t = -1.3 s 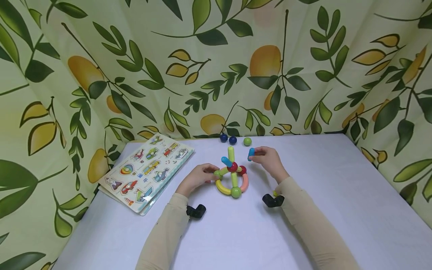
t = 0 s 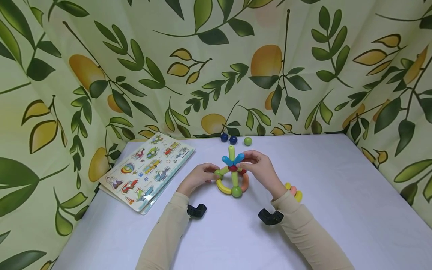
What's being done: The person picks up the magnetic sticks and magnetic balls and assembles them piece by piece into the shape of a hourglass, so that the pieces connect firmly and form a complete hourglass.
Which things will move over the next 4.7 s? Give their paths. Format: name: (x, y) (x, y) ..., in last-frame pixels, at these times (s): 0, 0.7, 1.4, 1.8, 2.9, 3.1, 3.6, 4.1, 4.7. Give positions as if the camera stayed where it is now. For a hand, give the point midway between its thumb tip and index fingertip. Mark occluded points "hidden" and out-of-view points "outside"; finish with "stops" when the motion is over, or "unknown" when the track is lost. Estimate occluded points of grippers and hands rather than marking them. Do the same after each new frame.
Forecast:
light green magnetic ball: (248, 141) (248, 141) (248, 141) (247, 145) (246, 149) stops
left hand: (222, 175) (222, 175) (222, 175) (223, 175) (222, 175) (222, 174) (222, 174) (218, 166) (222, 140)
right hand: (241, 160) (256, 139) (250, 139) (249, 144) (250, 147) (250, 149) (249, 150) (246, 157) (241, 163)

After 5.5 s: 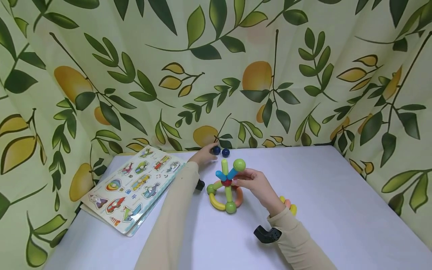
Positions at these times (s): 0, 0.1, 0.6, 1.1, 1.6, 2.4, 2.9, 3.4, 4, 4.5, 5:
blue magnetic stick: (232, 173) (232, 173) (232, 173) (232, 173) (232, 173) (231, 173) (232, 174) (232, 175) (232, 179) (236, 183) (243, 212)
light green magnetic ball: (239, 165) (239, 165) (239, 165) (239, 164) (239, 164) (238, 164) (239, 167) (239, 167) (239, 172) (248, 183) (243, 227)
dark blue magnetic ball: (216, 151) (216, 151) (213, 162) (206, 162) (214, 169) (211, 169) (199, 178) (204, 176) (209, 167) stops
left hand: (220, 150) (221, 152) (218, 166) (210, 163) (220, 170) (215, 192) (218, 188) (223, 180) (226, 178) stops
right hand: (235, 178) (235, 178) (234, 178) (234, 179) (233, 178) (238, 184) (240, 186) (240, 186) (242, 192) (242, 187) (243, 199)

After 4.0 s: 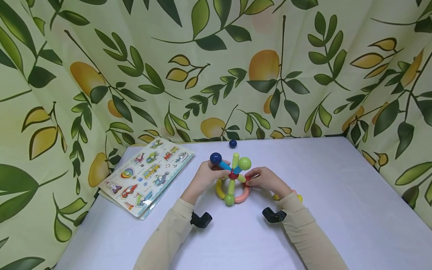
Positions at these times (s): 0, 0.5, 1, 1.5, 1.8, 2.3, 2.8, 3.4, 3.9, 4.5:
blue magnetic stick: (238, 170) (242, 174) (248, 201) (262, 209) (256, 198) (239, 170) stops
light green magnetic ball: (245, 164) (254, 175) (247, 216) (260, 221) (249, 200) (246, 163) stops
right hand: (248, 183) (247, 178) (248, 189) (261, 214) (253, 202) (243, 170) (241, 171) (247, 142) (234, 141) (237, 142)

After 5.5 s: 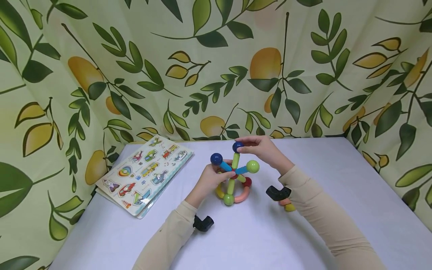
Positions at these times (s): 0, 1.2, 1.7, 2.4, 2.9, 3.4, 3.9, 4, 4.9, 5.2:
blue magnetic stick: (242, 170) (245, 201) (244, 171) (241, 169) stops
light green magnetic ball: (252, 167) (258, 199) (258, 172) (251, 166) (246, 164) stops
yellow curved magnetic stick: (284, 196) (284, 196) (284, 196) (284, 196) (284, 196) (284, 196) (280, 195) (279, 191) (269, 157) (262, 158)
right hand: (239, 146) (251, 204) (250, 175) (245, 170) (245, 169) (264, 175) (281, 192) (280, 191) (270, 151) (265, 152)

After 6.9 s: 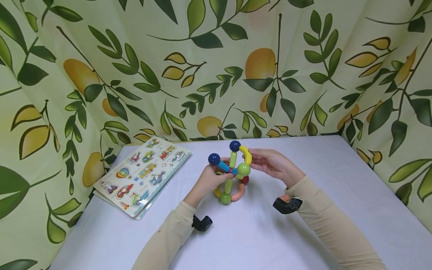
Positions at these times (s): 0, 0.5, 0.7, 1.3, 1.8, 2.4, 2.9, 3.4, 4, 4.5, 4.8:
dark blue magnetic ball: (214, 159) (214, 159) (214, 159) (215, 160) (217, 162) (218, 162) (219, 163) (217, 165) (212, 162) (201, 171) (201, 171)
left hand: (235, 168) (235, 169) (233, 169) (222, 178) (219, 178) (236, 168) (244, 174) (242, 175) (240, 178) stops
right hand: (250, 151) (248, 178) (249, 179) (247, 179) (246, 180) (241, 193) (242, 195) (241, 192) stops

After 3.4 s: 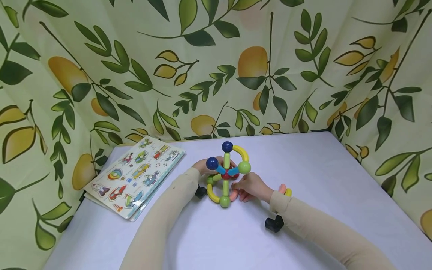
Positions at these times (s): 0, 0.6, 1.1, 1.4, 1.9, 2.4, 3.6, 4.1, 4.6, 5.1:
dark blue magnetic ball: (212, 164) (206, 161) (196, 170) (195, 170) (196, 171) (197, 178) (208, 199) stops
dark blue magnetic ball: (227, 147) (224, 147) (223, 147) (223, 147) (222, 147) (222, 147) (229, 151) (226, 153) (222, 147) (218, 147)
yellow curved magnetic stick: (242, 152) (239, 152) (238, 152) (237, 152) (237, 151) (236, 151) (239, 157) (236, 162) (235, 151) (233, 148)
left hand: (236, 173) (235, 176) (234, 178) (235, 178) (235, 178) (234, 177) (230, 175) (230, 171) (222, 150) (216, 158)
right hand: (236, 190) (237, 189) (237, 188) (237, 188) (237, 188) (237, 186) (239, 183) (242, 170) (244, 155) (240, 150)

